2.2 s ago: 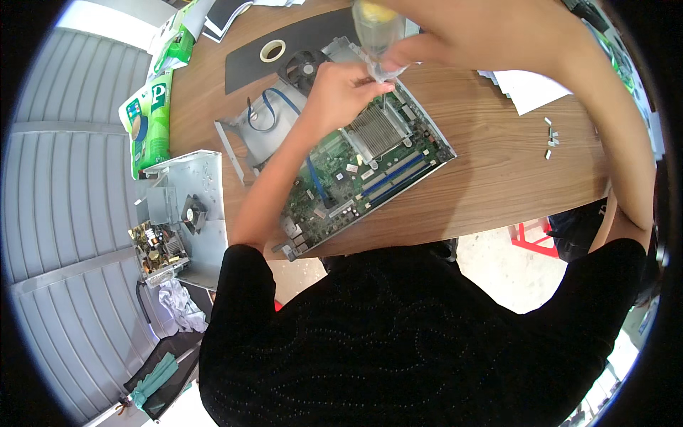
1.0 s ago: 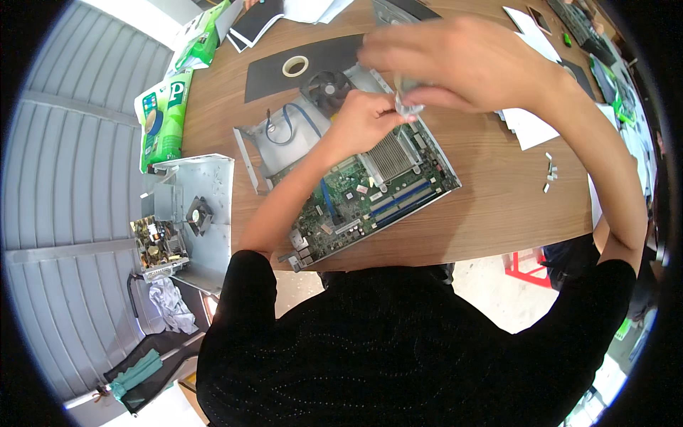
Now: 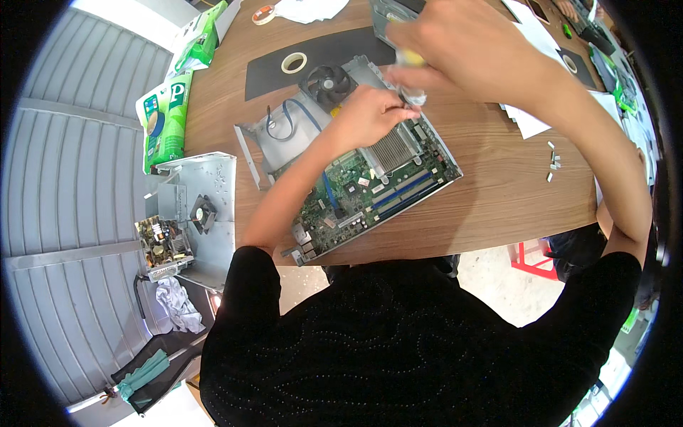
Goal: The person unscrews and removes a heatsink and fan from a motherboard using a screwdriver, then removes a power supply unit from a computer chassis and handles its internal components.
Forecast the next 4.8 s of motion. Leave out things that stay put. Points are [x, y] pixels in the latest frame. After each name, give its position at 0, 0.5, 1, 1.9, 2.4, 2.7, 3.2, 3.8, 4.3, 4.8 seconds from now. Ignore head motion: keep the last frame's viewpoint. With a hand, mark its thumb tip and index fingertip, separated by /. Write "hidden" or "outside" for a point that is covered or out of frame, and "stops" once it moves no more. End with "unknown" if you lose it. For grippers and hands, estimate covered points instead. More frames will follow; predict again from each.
yellow and grey screwdriver in plastic wrap: [412, 80] [414, 88] [401, 69] [398, 69] [409, 66] [404, 69] [403, 62] [407, 71] [422, 59] [422, 54]
black CPU cooling fan: [327, 85] [327, 85] [327, 85] [327, 85] [327, 85] [327, 85] [331, 83] [343, 71] [361, 101] [350, 89]
left hand: [413, 117]/[410, 110] [416, 110]/[416, 103] [412, 106]/[410, 102] [408, 110]/[409, 107] [405, 105]/[416, 101] [397, 110]/[406, 100] [315, 79]/[306, 71] [325, 61]/[319, 59] [346, 91]/[348, 97] [334, 82]/[333, 84]
right hand: [403, 85]/[415, 53] [396, 61]/[417, 44] [394, 63]/[417, 36] [411, 74]/[400, 46] [398, 57]/[435, 39] [403, 85]/[384, 44] [384, 65]/[404, 36] [416, 79]/[383, 39] [427, 70]/[412, 24] [415, 59]/[419, 9]

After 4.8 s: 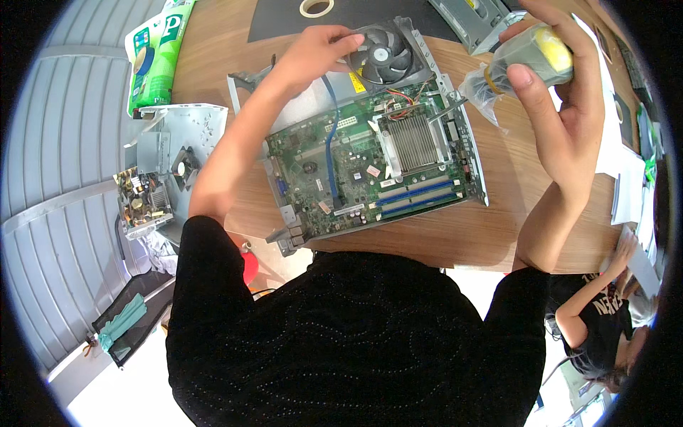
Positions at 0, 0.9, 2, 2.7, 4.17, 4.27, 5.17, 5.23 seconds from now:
yellow and grey screwdriver in plastic wrap: [512, 69] [511, 75] [504, 60] [567, 254] [547, 236] [548, 234] [514, 215] [514, 212]
black CPU cooling fan: [382, 54] [380, 68] [377, 64] [419, 128] [408, 136] [408, 140] [415, 135] [411, 133]
left hand: [364, 40]/[361, 41] [364, 52]/[361, 49] [357, 50]/[359, 40] [398, 175]/[425, 161] [390, 172]/[408, 113] [390, 174]/[408, 115] [401, 164]/[400, 82] [395, 166]/[390, 85]
right hand: [502, 72]/[531, 10] [499, 61]/[531, 4] [504, 69]/[522, 33] [612, 270]/[611, 229] [586, 240]/[579, 207] [585, 236]/[577, 204] [535, 168]/[533, 155] [531, 169]/[528, 156]

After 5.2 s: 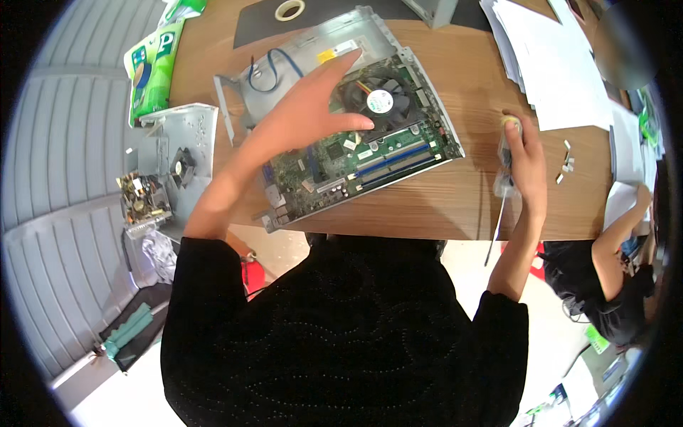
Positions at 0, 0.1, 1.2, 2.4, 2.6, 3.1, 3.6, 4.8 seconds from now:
yellow and grey screwdriver in plastic wrap: [505, 173] [503, 170] [440, 223] [505, 120] [502, 118] [498, 120] [499, 128] [418, 157]
open power supply unit with circuit boards and cables: [144, 200] [144, 200] [144, 200] [151, 194] [151, 198] [139, 221] [122, 251] [278, 139]
black power supply fan with green sticker: [182, 167] [182, 167] [182, 167] [182, 167] [182, 167] [182, 167] [158, 186] [442, 217]
left hand: [369, 129]/[357, 56] [365, 133]/[349, 61] [234, 207]/[226, 196] [148, 205]/[137, 227] [146, 211]/[138, 230] [136, 236]/[123, 260] [109, 305]/[97, 293] [202, 204]/[192, 150]
right hand: [515, 119]/[513, 109] [510, 120]/[507, 110] [432, 178]/[423, 165] [494, 92]/[497, 75] [493, 94]/[493, 73] [487, 98]/[489, 78] [488, 93]/[494, 73] [425, 232]/[384, 185]

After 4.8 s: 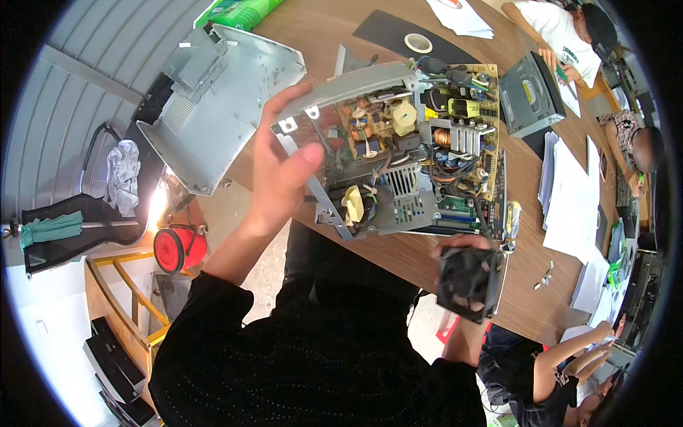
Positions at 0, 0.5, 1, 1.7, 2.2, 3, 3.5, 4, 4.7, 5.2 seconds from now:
computer chassis with green motherboard: [454, 211] [454, 211] [454, 211] [454, 211] [454, 211] [454, 211] [454, 211] [413, 154] [436, 98] [433, 111]
open power supply unit with circuit boards and cables: [395, 144] [406, 150] [387, 133] [404, 179] [380, 186] [451, 118] [520, 121] [630, 189] [566, 231] [515, 225]
black power supply fan with green sticker: [467, 281] [460, 251] [456, 215] [452, 218] [452, 218] [452, 218] [497, 238] [540, 259] [487, 223] [435, 225]
left hand: [319, 146]/[306, 86] [349, 163]/[317, 99] [315, 141]/[289, 97] [350, 261]/[295, 177] [350, 236]/[295, 159] [401, 187]/[343, 25] [375, 220]/[334, 92] [336, 225]/[329, 172] [367, 128]/[352, 94] [367, 112]/[339, 69]
right hand: [484, 284]/[448, 236] [455, 251]/[470, 209] [443, 222]/[475, 194] [531, 190]/[487, 126] [465, 257]/[468, 152] [538, 190]/[535, 142] [607, 247]/[606, 180] unknown

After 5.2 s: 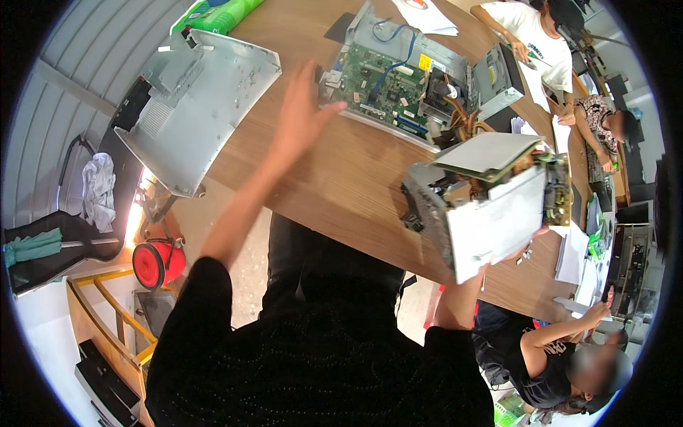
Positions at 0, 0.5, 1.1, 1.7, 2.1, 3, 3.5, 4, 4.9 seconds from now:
open power supply unit with circuit boards and cables: [491, 203] [378, 203] [341, 179] [363, 191] [363, 208] [361, 197] [366, 195] [366, 178] [366, 176]
black power supply fan with green sticker: [414, 208] [418, 199] [424, 186] [439, 187] stops
left hand: [342, 106]/[314, 67] [310, 161]/[349, 166] [289, 160]/[307, 156] [319, 189]/[317, 162] [311, 201]/[320, 173] [294, 204]/[310, 178] [310, 211]/[319, 165] [322, 205]/[313, 150] [340, 206]/[322, 137]
right hand: [537, 239]/[524, 184] [424, 237]/[443, 198] [409, 226]/[420, 186] [419, 210]/[405, 188] [416, 229]/[429, 186] [378, 245]/[435, 184] [395, 239]/[441, 183] [423, 210]/[451, 169] [497, 174]/[501, 168]

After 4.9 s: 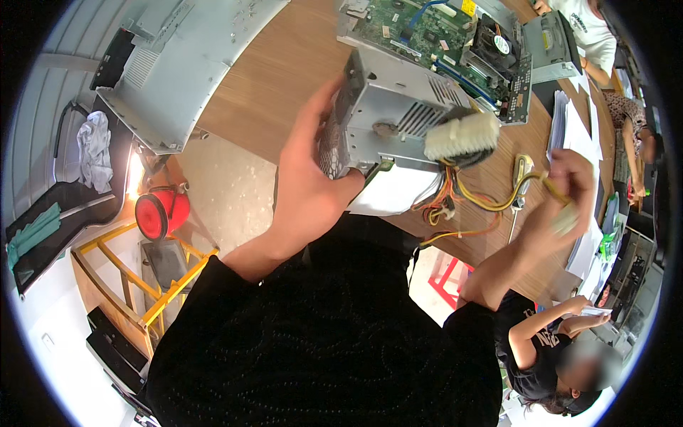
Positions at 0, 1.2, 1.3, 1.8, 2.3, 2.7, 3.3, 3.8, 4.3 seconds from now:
open power supply unit with circuit boards and cables: [397, 133] [379, 124] [359, 128] [373, 144] [378, 154] [381, 145] [383, 166] [389, 158] [387, 166]
black power supply fan with green sticker: [480, 157] [480, 157] [480, 157] [480, 157] [480, 157] [480, 157] [440, 102] [361, 89] [380, 98]
left hand: [360, 169]/[340, 78] [327, 159]/[313, 86] [317, 155]/[314, 91] [325, 137]/[340, 98] [331, 119]/[333, 96] [309, 118]/[309, 91] [416, 123]/[464, 71] [361, 137]/[325, 44] [385, 134]/[370, 64]
right hand: [553, 163]/[558, 158] [500, 176]/[537, 152] [545, 180]/[565, 169] [399, 210]/[435, 126] [412, 198]/[423, 182] [395, 189]/[379, 180] [399, 197]/[383, 190] [378, 223]/[375, 210] [372, 237]/[375, 223]

